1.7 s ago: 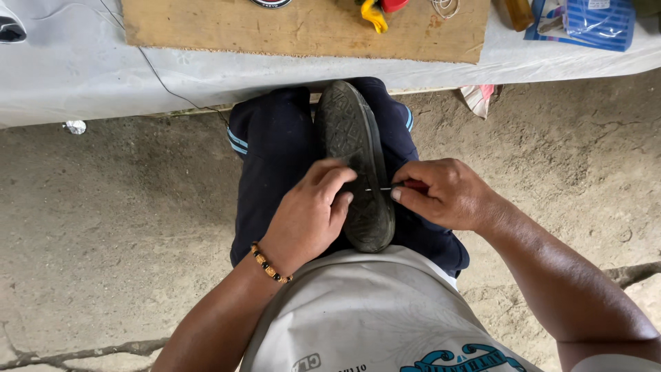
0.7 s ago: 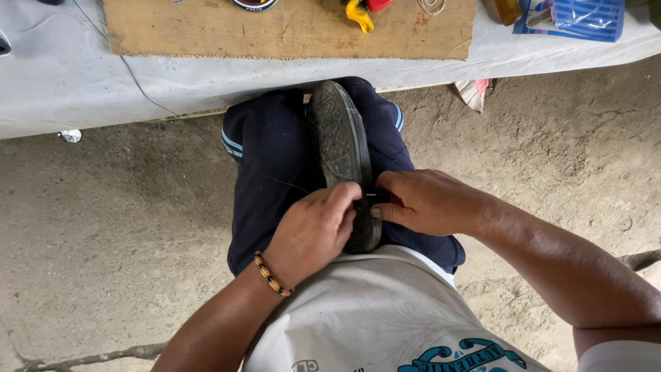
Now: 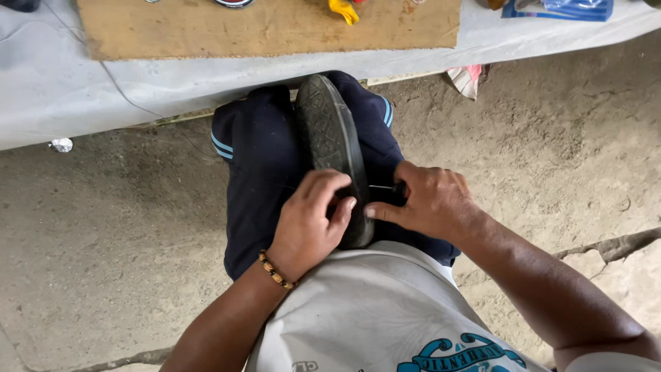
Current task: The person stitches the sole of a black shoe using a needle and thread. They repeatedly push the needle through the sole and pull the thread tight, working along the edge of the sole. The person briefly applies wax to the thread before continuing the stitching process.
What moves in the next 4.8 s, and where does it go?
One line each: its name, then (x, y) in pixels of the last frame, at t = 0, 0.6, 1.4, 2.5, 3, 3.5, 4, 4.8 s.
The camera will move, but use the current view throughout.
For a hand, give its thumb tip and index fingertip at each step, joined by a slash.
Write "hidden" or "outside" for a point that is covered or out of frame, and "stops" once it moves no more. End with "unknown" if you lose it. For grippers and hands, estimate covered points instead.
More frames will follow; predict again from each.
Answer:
red-handled stitching awl: (396, 189) (396, 185) (383, 192) (379, 180) (425, 185) (421, 182) (548, 110) (391, 179)
black thread: (362, 187) (370, 182) (380, 161) (359, 186) (382, 171) (393, 147) (411, 158) (342, 199)
left hand: (352, 198)/(350, 178) (372, 217)/(352, 147) (332, 205)/(337, 187) (278, 176)/(261, 146) (344, 195)/(346, 165) (393, 119)/(392, 124) (331, 164)/(335, 151) (352, 198)/(343, 199)
right hand: (369, 214)/(401, 186) (397, 180)/(390, 173) (350, 216)/(376, 186) (384, 181)/(372, 174) (430, 184)/(402, 188) (401, 192)/(399, 188) (544, 114)/(540, 133) (378, 183)/(374, 180)

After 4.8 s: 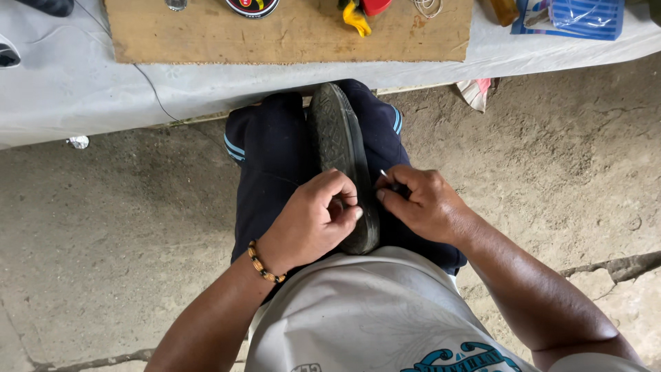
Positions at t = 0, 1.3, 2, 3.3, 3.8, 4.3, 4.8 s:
red-handled stitching awl: (397, 188) (381, 196) (390, 211) (410, 211) (404, 211) (399, 213) (393, 211)
black thread: (348, 205) (330, 176) (202, 127) stops
left hand: (357, 205)/(348, 206) (313, 203)/(292, 202) (358, 215)/(347, 169) (369, 226)/(351, 203) (371, 227)/(351, 205) (377, 232)/(355, 209) (377, 229)/(354, 207)
right hand: (383, 192)/(379, 189) (357, 213)/(378, 207) (362, 233)/(368, 171) (407, 220)/(399, 206) (407, 215)/(399, 208) (398, 214)/(396, 210) (388, 216)/(384, 210)

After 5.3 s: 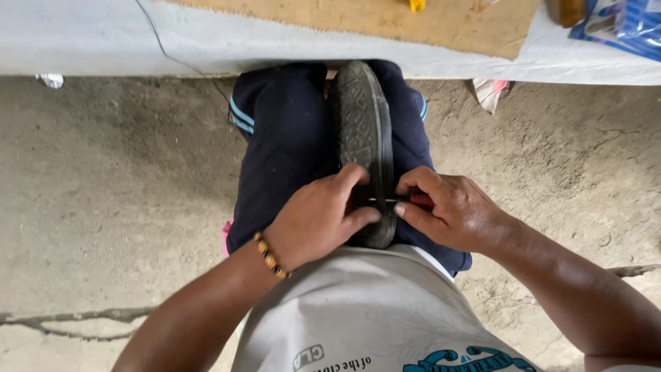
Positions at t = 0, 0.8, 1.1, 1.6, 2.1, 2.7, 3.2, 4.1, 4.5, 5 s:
black shoe: (366, 152) (363, 156) (363, 155) (363, 154) (366, 154) (361, 152) (359, 154) (368, 158) (378, 160) (423, 187)
red-handled stitching awl: (404, 199) (398, 200) (398, 201) (423, 201) (415, 196) (407, 196) (402, 197) (422, 200) (420, 198) (589, 228)
black thread: (211, 81) (283, 174) (287, 177) (395, 198) (398, 195) (395, 195) (387, 181) (393, 203) (397, 199) (486, 191)
left hand: (374, 211)/(364, 186) (367, 203)/(367, 186) (362, 208)/(366, 202) (376, 204)/(385, 188) (396, 230)/(392, 158) (369, 225)/(335, 237) (341, 197)/(325, 193) (347, 194)/(355, 167) (361, 204)/(368, 186) (413, 199)/(406, 196)
right hand: (401, 210)/(402, 187) (392, 209)/(400, 201) (386, 212)/(403, 201) (389, 214)/(426, 202) (418, 190)/(410, 191) (370, 219)/(400, 192) (369, 216)/(393, 196) (414, 206)/(401, 192) (418, 203)/(415, 187) (602, 218)/(559, 205)

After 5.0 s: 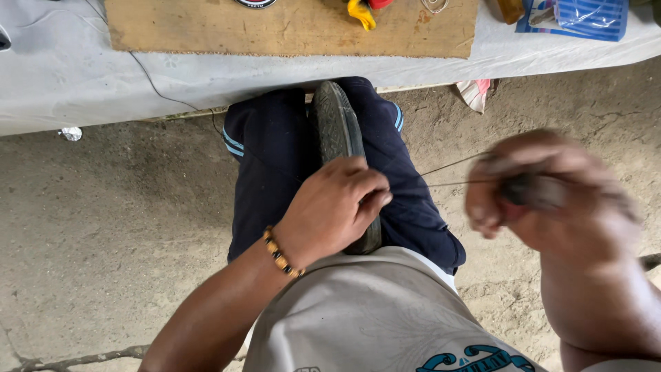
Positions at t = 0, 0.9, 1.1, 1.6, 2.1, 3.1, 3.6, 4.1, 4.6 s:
black shoe: (342, 153) (342, 153) (342, 153) (346, 168) stops
red-handled stitching awl: (522, 192) (523, 130) (601, 98) (386, 204) (390, 201) (410, 192) (420, 198) (393, 200) (411, 191)
black thread: (439, 176) (323, 113) (440, 83) (401, 87) (443, 70) (436, 75) (441, 72) (441, 72) (297, 167)
left hand: (388, 196)/(381, 195) (336, 134)/(327, 125) (333, 168)/(335, 144) (335, 201)/(340, 183) (339, 246)/(324, 258) (298, 205)/(290, 202) (340, 214)/(342, 190) (360, 220)/(343, 193) (284, 186)/(285, 170)
right hand: (534, 182)/(490, 175) (511, 121)/(501, 121) (644, 65)/(565, 135) (377, 204)/(362, 196) (367, 212)/(376, 188) (379, 203)/(385, 188) (400, 206)/(387, 194) (376, 212)/(375, 178) (406, 200)/(400, 193)

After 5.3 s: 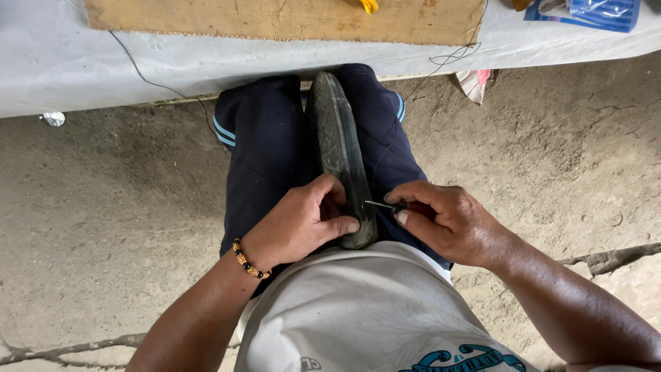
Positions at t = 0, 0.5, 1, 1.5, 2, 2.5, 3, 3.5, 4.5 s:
red-handled stitching awl: (397, 208) (401, 205) (401, 203) (397, 204) (389, 199) (384, 195) (376, 200) (382, 200) (421, 193)
black thread: (444, 63) (444, 63) (444, 63) (444, 63) (444, 63) (444, 63) (351, 202) (350, 201) (388, 189)
left hand: (357, 223)/(344, 200) (360, 221)/(343, 199) (371, 217)/(352, 197) (376, 223)/(351, 201) (373, 222)/(347, 199) (371, 214)/(350, 184) (341, 206)/(349, 201) (344, 215)/(351, 197) (373, 228)/(362, 162)
right hand: (404, 217)/(390, 200) (397, 213)/(389, 199) (403, 204)/(400, 199) (393, 205)/(389, 202) (383, 203)/(378, 198) (384, 204)/(379, 186) (379, 198)/(378, 200) (369, 219)/(396, 201) (423, 186)/(415, 182)

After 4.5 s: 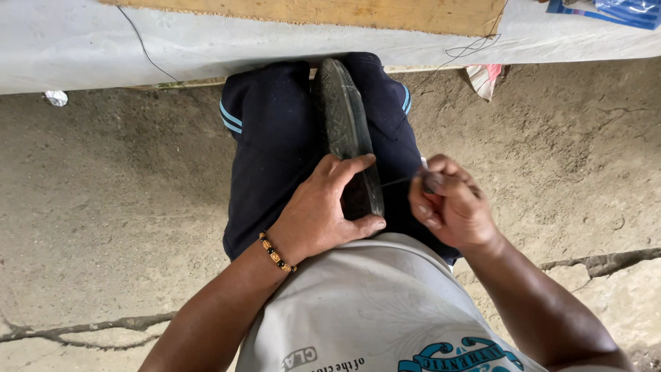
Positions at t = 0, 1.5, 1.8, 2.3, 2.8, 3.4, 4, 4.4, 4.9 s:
black shoe: (348, 146) (352, 151) (352, 151) (352, 151) (354, 152) (355, 152) (364, 165) stops
red-handled stitching awl: (432, 187) (395, 179) (399, 188) (404, 197) (407, 191) (403, 190) (595, 251) (634, 201) outside
black thread: (397, 182) (369, 182) (370, 194) (373, 198) (375, 186) (373, 192) (481, 173) (457, 127) (476, 150)
left hand: (381, 220)/(373, 153) (274, 156)/(253, 129) (280, 162)/(262, 129) (305, 171)/(298, 139) (333, 179)/(347, 151) (335, 181)/(348, 152) (402, 178)/(399, 178) (464, 151)/(478, 140) (369, 155)/(377, 146)
right hand: (433, 180)/(426, 175) (400, 181)/(389, 169) (398, 189)/(387, 177) (410, 189)/(392, 192) (401, 199)/(395, 181) (404, 194)/(395, 181) (623, 270)/(561, 218) (392, 189)/(400, 197) outside

